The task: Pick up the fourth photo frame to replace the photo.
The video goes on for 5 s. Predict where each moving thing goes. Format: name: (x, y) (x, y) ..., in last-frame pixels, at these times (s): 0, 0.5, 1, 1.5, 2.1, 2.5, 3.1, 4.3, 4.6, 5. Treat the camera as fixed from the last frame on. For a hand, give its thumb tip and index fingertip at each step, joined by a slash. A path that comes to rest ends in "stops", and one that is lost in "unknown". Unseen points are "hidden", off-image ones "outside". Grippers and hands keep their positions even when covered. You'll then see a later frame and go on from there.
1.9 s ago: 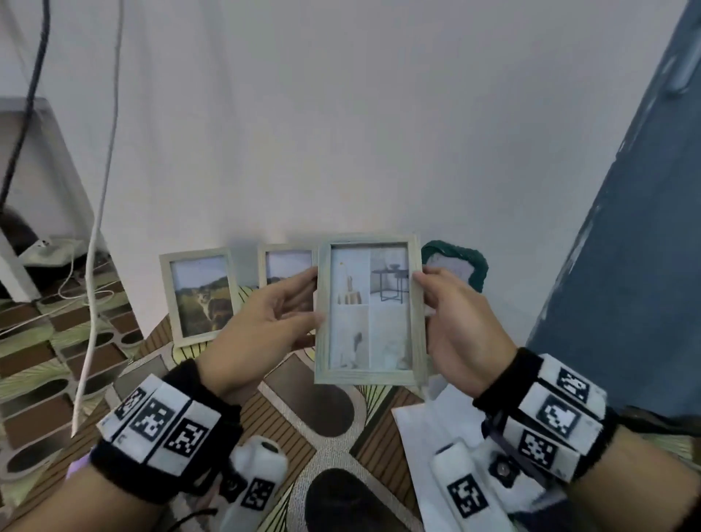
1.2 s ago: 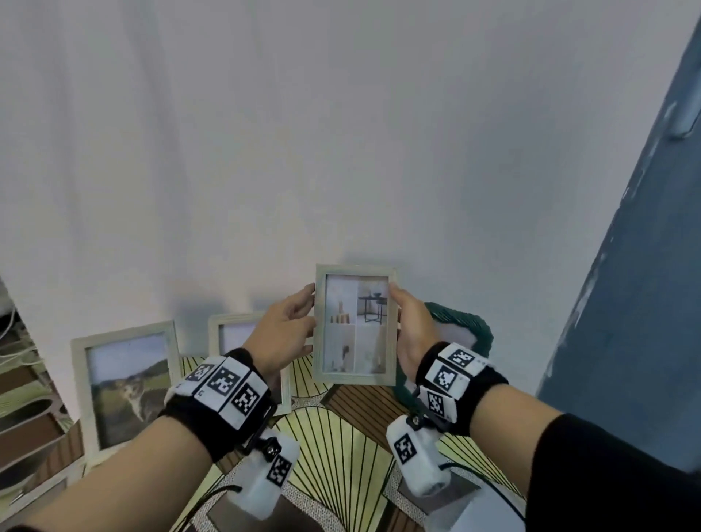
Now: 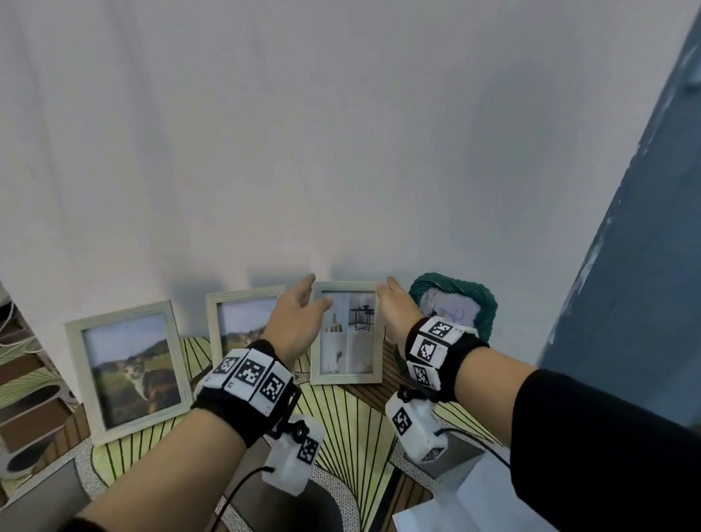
green woven-edge photo frame: (451, 316) (451, 316) (450, 332) (474, 283) (421, 333) outside outside outside outside outside
rounded photo with blue scribble and white back: (449, 314) (449, 314) (444, 333) (466, 285) (408, 322) outside outside hidden hidden hidden
left hand: (329, 294)/(311, 268) (419, 289)/(412, 273) (424, 328)/(407, 305) (426, 300)/(443, 278) (307, 362)/(306, 270) outside/(179, 524) outside outside outside outside
right hand: (380, 282)/(389, 275) (508, 292)/(505, 285) (492, 330)/(484, 326) (513, 276)/(499, 265) (496, 278)/(456, 259) (370, 477)/(336, 455) outside outside outside outside

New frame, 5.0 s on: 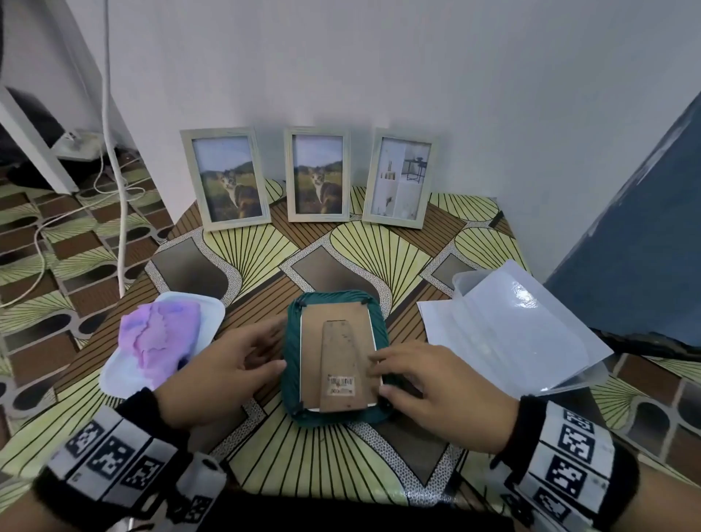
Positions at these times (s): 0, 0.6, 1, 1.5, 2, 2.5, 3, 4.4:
left hand: (285, 365)/(307, 318) (292, 423)/(315, 404) (293, 426)/(312, 411) (291, 430)/(301, 415) (296, 422)/(290, 416) (295, 376)/(302, 368) (317, 302)/(315, 290) (309, 298)/(311, 298)
right hand: (376, 386)/(361, 362) (395, 409)/(370, 398) (391, 406)/(374, 408) (391, 408)/(383, 407) (384, 406)/(375, 400) (378, 367)/(384, 362) (369, 297)/(370, 288) (354, 293)/(364, 298)

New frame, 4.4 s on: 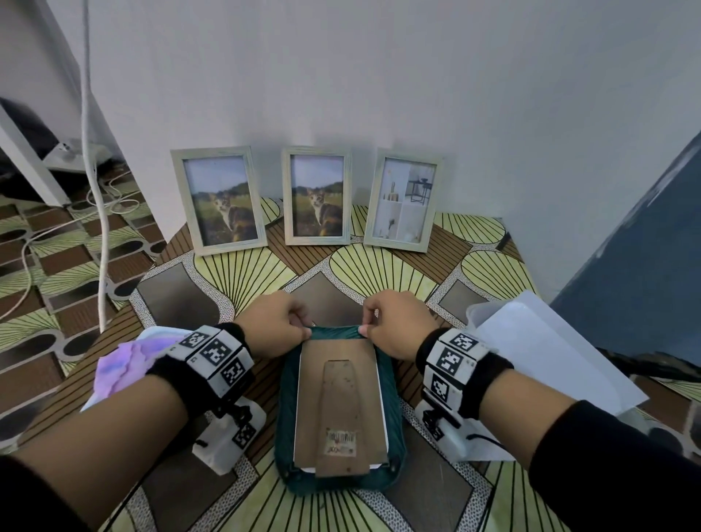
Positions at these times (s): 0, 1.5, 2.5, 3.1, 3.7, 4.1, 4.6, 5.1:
brown cardboard frame backing with stand: (340, 406) (349, 411) (342, 417) (338, 418) (219, 430) (222, 455) (237, 448) (296, 407)
left hand: (308, 331)/(311, 331) (372, 411)/(363, 378) (351, 380)/(360, 365) (321, 364)/(355, 352) (226, 371)/(260, 334) (261, 421)/(269, 379) (285, 404)/(271, 373) (342, 388)/(340, 342)
right hand: (356, 326)/(368, 331) (384, 423)/(372, 381) (367, 417)/(366, 379) (367, 420)/(371, 381) (382, 419)/(372, 381) (390, 416)/(375, 382) (395, 414)/(376, 375) (395, 423)/(378, 371)

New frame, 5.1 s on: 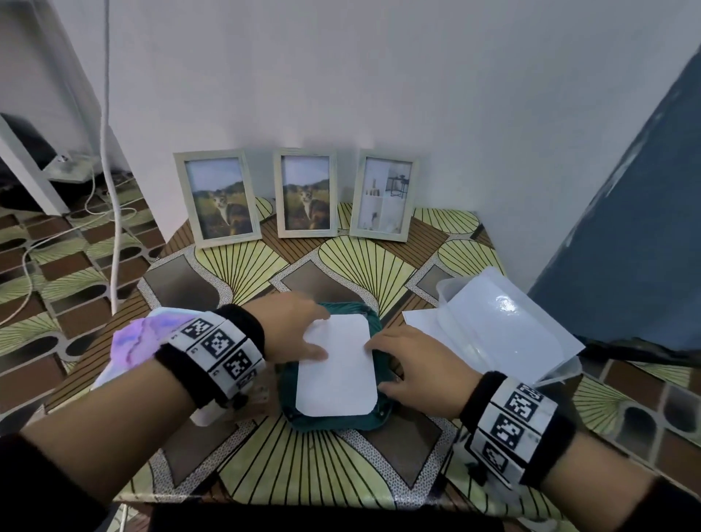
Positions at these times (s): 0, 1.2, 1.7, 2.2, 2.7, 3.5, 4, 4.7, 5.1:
green woven-edge photo frame: (335, 366) (375, 367) stops
rounded photo with blue scribble and white back: (336, 365) (339, 314) (426, 339) (460, 357) (461, 360) (455, 351) stops
rounded photo with glossy white back: (509, 326) (509, 326) (509, 326) (509, 326) (509, 326) (507, 327) (507, 326) (521, 314) (486, 264)
left hand: (329, 353)/(328, 317) (329, 297)/(346, 258) (395, 310)/(396, 275) (427, 335)/(417, 304) (433, 326)/(424, 302) (471, 324)/(457, 273) (470, 324)/(457, 273) (468, 323)/(454, 274) (423, 273)/(421, 223)
right hand: (375, 380)/(361, 339) (460, 303)/(450, 287) (488, 361)/(488, 344) (501, 355)/(501, 358) (484, 366)/(485, 363) (526, 319)/(537, 303) (519, 329)/(539, 311) (548, 279)/(546, 284) (522, 261)/(523, 254)

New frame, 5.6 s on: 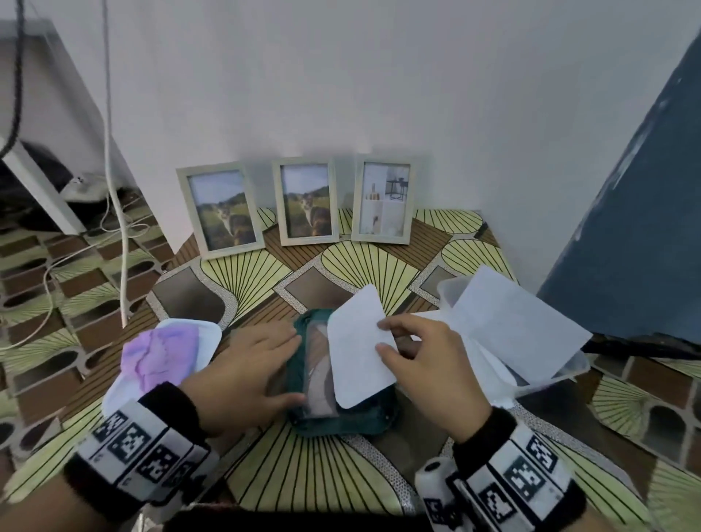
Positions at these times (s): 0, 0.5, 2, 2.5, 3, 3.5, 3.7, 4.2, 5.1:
brown cardboard frame backing with stand: (250, 356) (250, 356) (238, 437) (223, 387) (320, 359) (337, 367) stops
rounded photo with glossy white back: (359, 347) (333, 366) (340, 376) (338, 378) (359, 394) (359, 394) hidden hidden hidden
left hand: (309, 395)/(307, 331) (303, 407)/(300, 340) (239, 520)/(268, 414) (224, 403)/(247, 367) (310, 388)/(348, 345) (339, 406)/(370, 367) (339, 410)/(370, 370) (344, 401)/(370, 361) (351, 404)/(370, 357)
right hand: (381, 341)/(376, 323) (351, 380)/(354, 343) (362, 392)/(361, 346) (358, 395)/(357, 346) (374, 361)/(382, 360) (382, 380)/(381, 371) (381, 377)/(379, 367) (380, 377)/(375, 359) (381, 378)/(374, 359)

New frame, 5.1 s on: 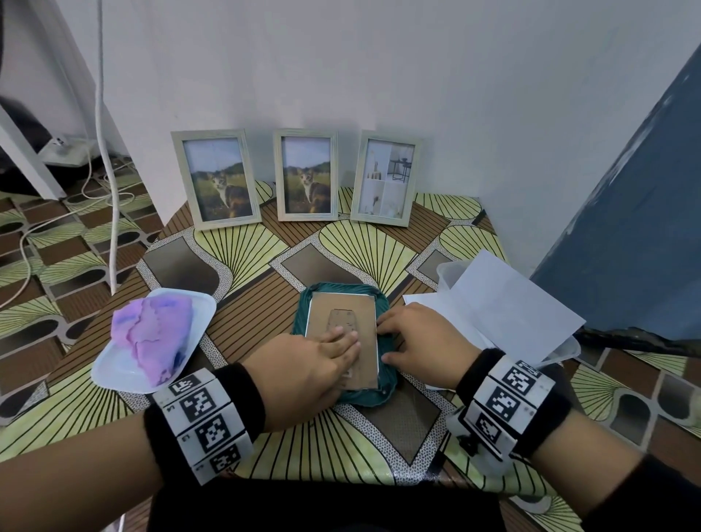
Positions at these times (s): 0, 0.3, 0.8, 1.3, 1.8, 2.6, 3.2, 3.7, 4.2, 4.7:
left hand: (349, 379)/(370, 334) (350, 389)/(370, 338) (309, 320)/(307, 320) (308, 339)/(308, 331) (319, 306)/(310, 289) (317, 305)/(308, 291) (314, 307)/(310, 294) (314, 307)/(311, 296) (293, 364)/(287, 358) (300, 401)/(295, 387)
right hand: (378, 356)/(371, 338) (377, 354)/(372, 338) (377, 317)/(385, 328) (362, 330)/(375, 335) (355, 314)/(366, 299) (353, 318)/(365, 291) (356, 319)/(364, 295) (355, 318)/(363, 299) (373, 348)/(381, 345) (367, 378)/(385, 383)

